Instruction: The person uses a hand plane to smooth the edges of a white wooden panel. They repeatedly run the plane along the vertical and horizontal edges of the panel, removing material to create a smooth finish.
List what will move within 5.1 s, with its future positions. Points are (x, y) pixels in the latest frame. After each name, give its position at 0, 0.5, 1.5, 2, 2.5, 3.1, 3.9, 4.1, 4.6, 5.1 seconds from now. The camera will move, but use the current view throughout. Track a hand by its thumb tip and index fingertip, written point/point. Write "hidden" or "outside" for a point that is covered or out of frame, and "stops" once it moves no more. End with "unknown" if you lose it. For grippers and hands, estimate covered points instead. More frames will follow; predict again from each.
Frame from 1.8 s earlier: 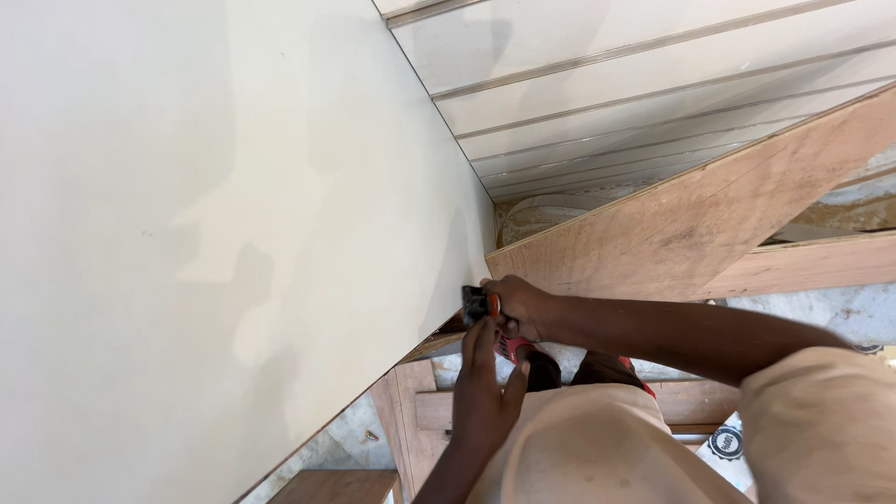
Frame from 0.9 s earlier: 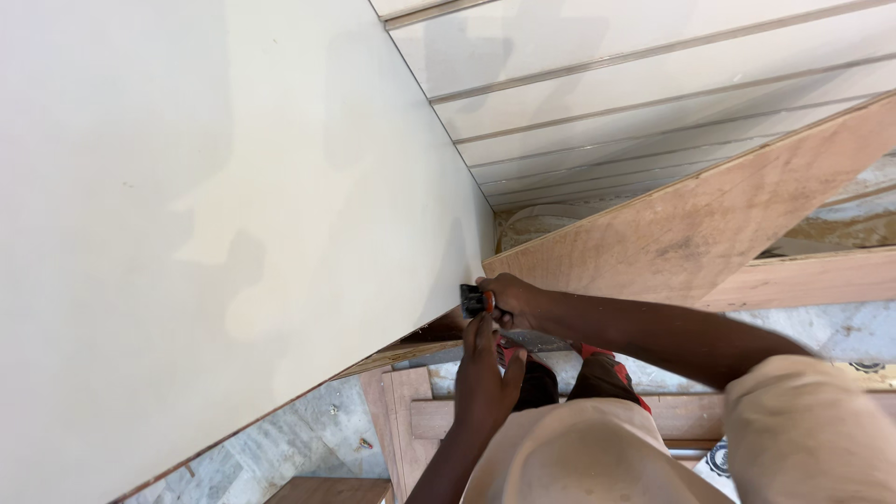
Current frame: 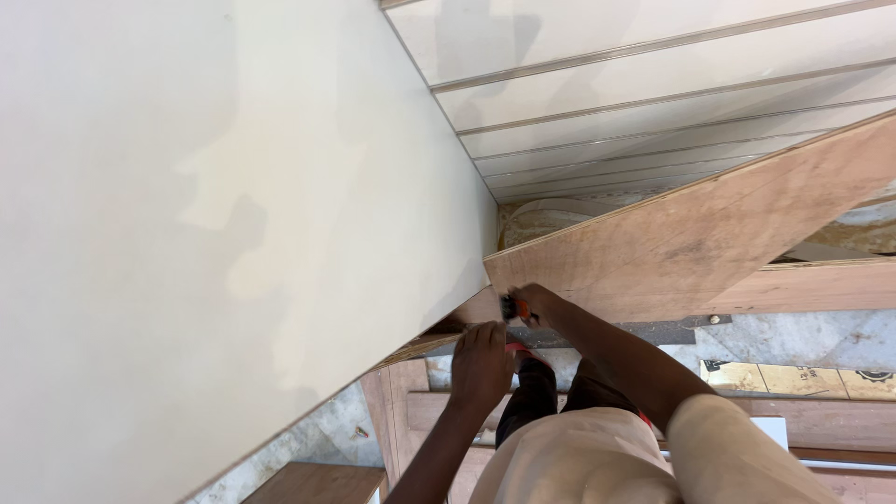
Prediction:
black and orange hand plane: (515, 308) (519, 323) (415, 251) (450, 275) (460, 287) (453, 267) (457, 273) (462, 287) (504, 318) (513, 332)
left hand: (508, 352)/(498, 323) (438, 330)/(433, 302) (451, 316)/(423, 277) (485, 330)/(454, 287) (486, 328)/(459, 291) (477, 322)/(453, 293) (481, 327)/(458, 301) (475, 344)/(459, 308) (391, 311)/(381, 268) (462, 367)/(443, 354)
right hand: (507, 284)/(511, 303) (521, 300)/(525, 319) (424, 225)/(431, 256) (450, 250)/(450, 276) (458, 262)/(453, 280) (455, 243)/(458, 267) (457, 253)/(460, 276) (464, 263)/(467, 285) (509, 284)/(508, 313) (512, 335)/(505, 321)

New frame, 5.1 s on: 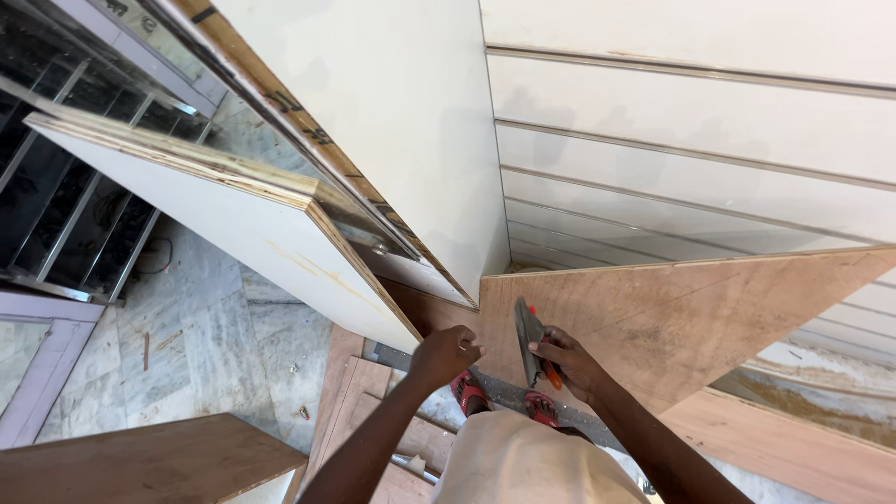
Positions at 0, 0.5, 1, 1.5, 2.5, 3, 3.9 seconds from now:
black and orange hand plane: (533, 344) (479, 278) (483, 289) (484, 283) (488, 279) (490, 270) (533, 199)
left hand: (483, 351)/(469, 338) (470, 318)/(453, 324) (496, 308)/(482, 324) (490, 305)/(476, 312) (492, 300)/(494, 308) (496, 296)/(501, 303) (441, 268)/(450, 238)
right hand: (532, 344)/(529, 335) (471, 304)/(486, 261) (477, 309)/(490, 271) (475, 303)/(493, 267) (479, 299)/(494, 265) (486, 289)/(499, 256) (512, 222)/(538, 180)

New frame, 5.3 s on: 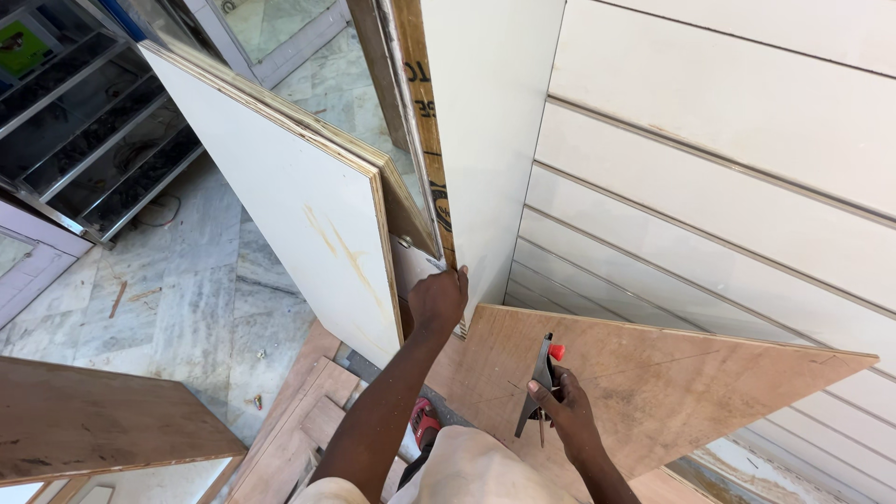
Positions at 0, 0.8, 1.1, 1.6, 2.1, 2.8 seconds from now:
black and orange hand plane: (540, 384) (538, 406) (552, 425) (601, 476) outside outside
left hand: (465, 269)/(453, 294) (496, 371)/(498, 376) (547, 403)/(544, 414) (598, 434)/(601, 451) (623, 484)/(622, 492) outside
right hand: (532, 384)/(541, 372) (563, 386)/(517, 390) (586, 417)/(543, 409) (639, 476)/(592, 456) outside/(599, 481) outside

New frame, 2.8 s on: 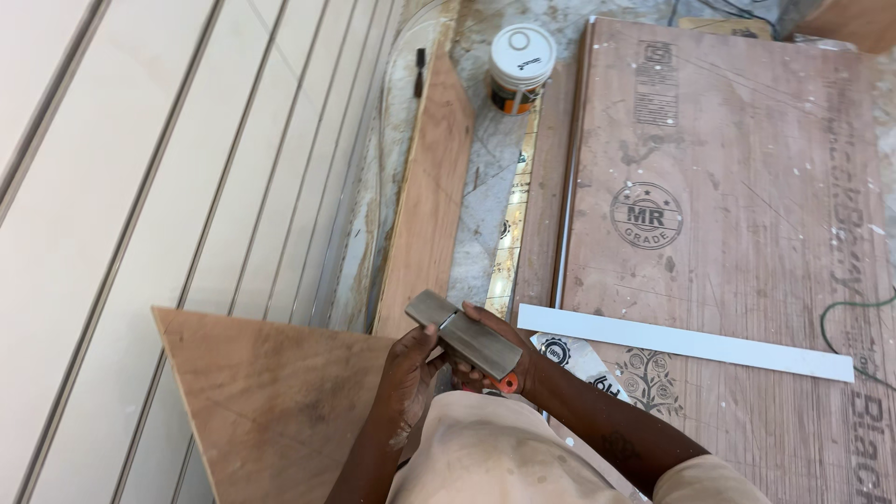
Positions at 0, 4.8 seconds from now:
black and orange hand plane: (465, 336) outside
left hand: (428, 330)/(446, 330) outside

